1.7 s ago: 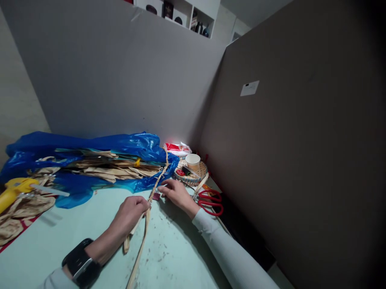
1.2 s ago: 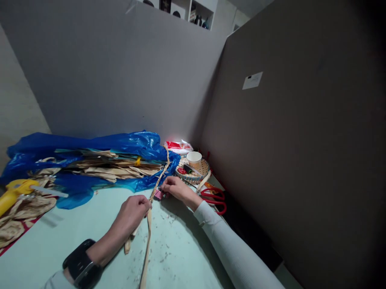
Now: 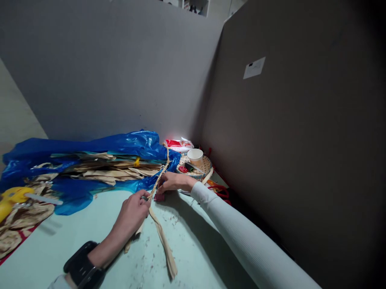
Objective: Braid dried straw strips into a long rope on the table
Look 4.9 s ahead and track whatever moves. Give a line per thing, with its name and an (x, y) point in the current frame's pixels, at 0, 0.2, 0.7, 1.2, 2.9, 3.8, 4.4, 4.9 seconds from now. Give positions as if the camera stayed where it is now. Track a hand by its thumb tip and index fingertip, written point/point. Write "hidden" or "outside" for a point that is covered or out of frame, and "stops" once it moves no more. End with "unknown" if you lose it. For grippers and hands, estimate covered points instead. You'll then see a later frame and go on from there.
braided straw rope: (152, 194) (151, 194) (151, 193) (151, 192) hidden (158, 185) (157, 197) (159, 201)
right hand: (157, 193)/(159, 191) (158, 194)/(161, 193) (157, 196)/(161, 192) (157, 194)/(160, 191) (158, 193)/(160, 190) (158, 195)/(161, 190) (166, 194)/(165, 194) (162, 214)/(157, 218)

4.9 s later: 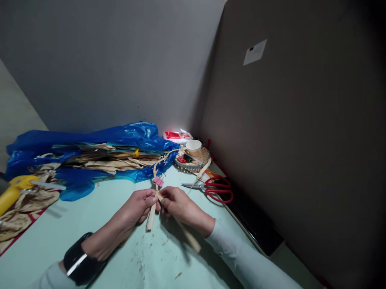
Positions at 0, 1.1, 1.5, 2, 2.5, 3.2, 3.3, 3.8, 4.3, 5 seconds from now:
left hand: (164, 197)/(159, 204) (167, 196)/(160, 201) (163, 197)/(160, 203) (161, 195)/(160, 202) (163, 201)/(160, 201) (161, 202)/(160, 212) (164, 209)/(166, 218) (166, 214)/(162, 225) (167, 200)/(162, 207) (164, 201)/(159, 210)
right hand: (161, 200)/(156, 204) (165, 197)/(163, 202) (163, 200)/(163, 215) (159, 203)/(163, 211) (157, 194)/(161, 207) (162, 203)/(163, 206) (164, 203)/(163, 205) (164, 202)/(164, 203) (167, 204)/(166, 208) (159, 212)/(157, 214)

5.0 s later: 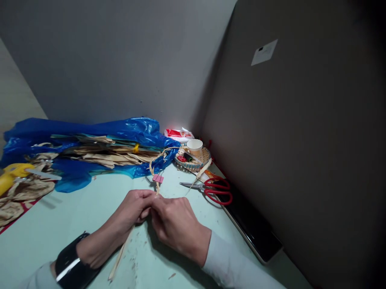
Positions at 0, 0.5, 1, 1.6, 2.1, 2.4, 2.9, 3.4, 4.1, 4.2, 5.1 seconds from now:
left hand: (161, 198)/(156, 207) (163, 197)/(159, 205) (157, 198)/(152, 206) (154, 220)/(161, 217) (164, 196)/(159, 199) (167, 195)/(158, 201) (166, 199)/(156, 206) (164, 198)/(159, 207) (159, 203)/(161, 204) stops
right hand: (156, 209)/(154, 211) (161, 196)/(161, 209) (159, 200)/(161, 206) (160, 201)/(159, 206) (162, 202)/(159, 206) (164, 201)/(159, 207) (165, 208)/(165, 212) (170, 207)/(169, 211) (146, 153)/(144, 155) (145, 152)/(144, 153) (156, 142)/(155, 146)

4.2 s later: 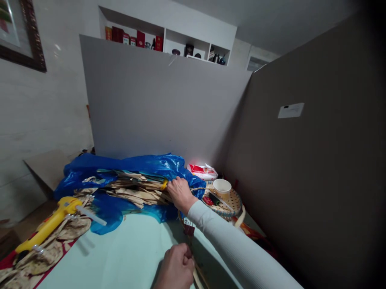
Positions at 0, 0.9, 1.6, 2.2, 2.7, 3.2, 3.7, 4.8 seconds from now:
wide dried straw strip: hidden (171, 186) (205, 185) (180, 259) (200, 251) (196, 256) (201, 266) (197, 264)
left hand: (187, 263)/(190, 265) (189, 262)/(193, 266) (196, 258)/(192, 269) (201, 263)/(192, 258) (201, 262)/(194, 252) (201, 258)/(194, 260) (202, 260)/(195, 269) (200, 260)/(196, 270)
right hand: (173, 191)/(171, 192) (185, 183)/(183, 186) (238, 185)/(237, 188) (224, 266)/(226, 259) (214, 279)/(224, 283) (210, 288)/outside (205, 276)/(205, 266) (203, 265)/(202, 269)

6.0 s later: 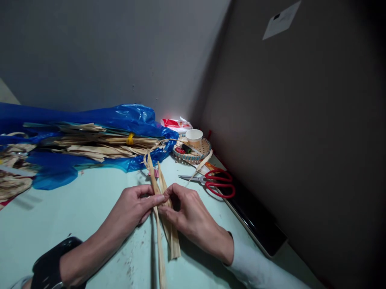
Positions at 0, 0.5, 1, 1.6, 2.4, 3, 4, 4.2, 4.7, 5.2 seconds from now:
wide dried straw strip: (162, 202) (161, 198) (161, 206) (159, 209) (157, 219) (166, 210) (159, 210) (167, 217) (171, 221) (161, 201)
dried straw offcut: hidden hidden (173, 224) (168, 222) (268, 151) (272, 235) stops
left hand: (170, 194)/(159, 205) (166, 195)/(160, 204) (166, 199)/(161, 203) (163, 201)/(163, 202) (165, 197)/(163, 205) (164, 197)/(159, 204) (161, 195)/(159, 190) (159, 194)/(157, 184) (161, 198)/(153, 187) (161, 198)/(155, 206)
right hand: (163, 205)/(165, 205) (166, 197)/(167, 189) (165, 198)/(168, 203) (163, 199)/(167, 204) (281, 164)/(280, 160) (159, 179)/(159, 186) (157, 208)/(160, 217) (158, 199)/(162, 196) (159, 200)/(160, 207) (161, 198)/(162, 204)

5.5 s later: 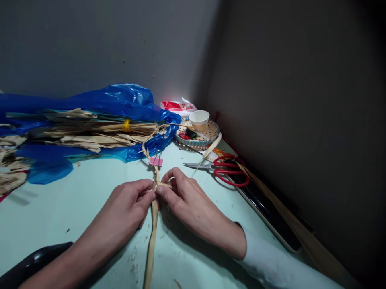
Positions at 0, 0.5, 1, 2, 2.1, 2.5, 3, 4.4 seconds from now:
wide dried straw strip: (164, 186) (163, 187) (166, 181) (158, 211) (171, 213) (147, 224) (131, 237) (171, 253)
left hand: (161, 189)/(157, 203) (165, 188)/(162, 202) (161, 191)/(160, 200) (160, 196)/(156, 207) (160, 195)/(157, 206) (164, 198)/(158, 202) unknown
right hand: (161, 186)/(162, 187) (159, 187)/(162, 192) (166, 182)/(162, 184) (164, 180)/(165, 189) (163, 181)/(165, 188) (159, 188)/(158, 196) (159, 191)/(155, 197) (165, 201)/(165, 214)

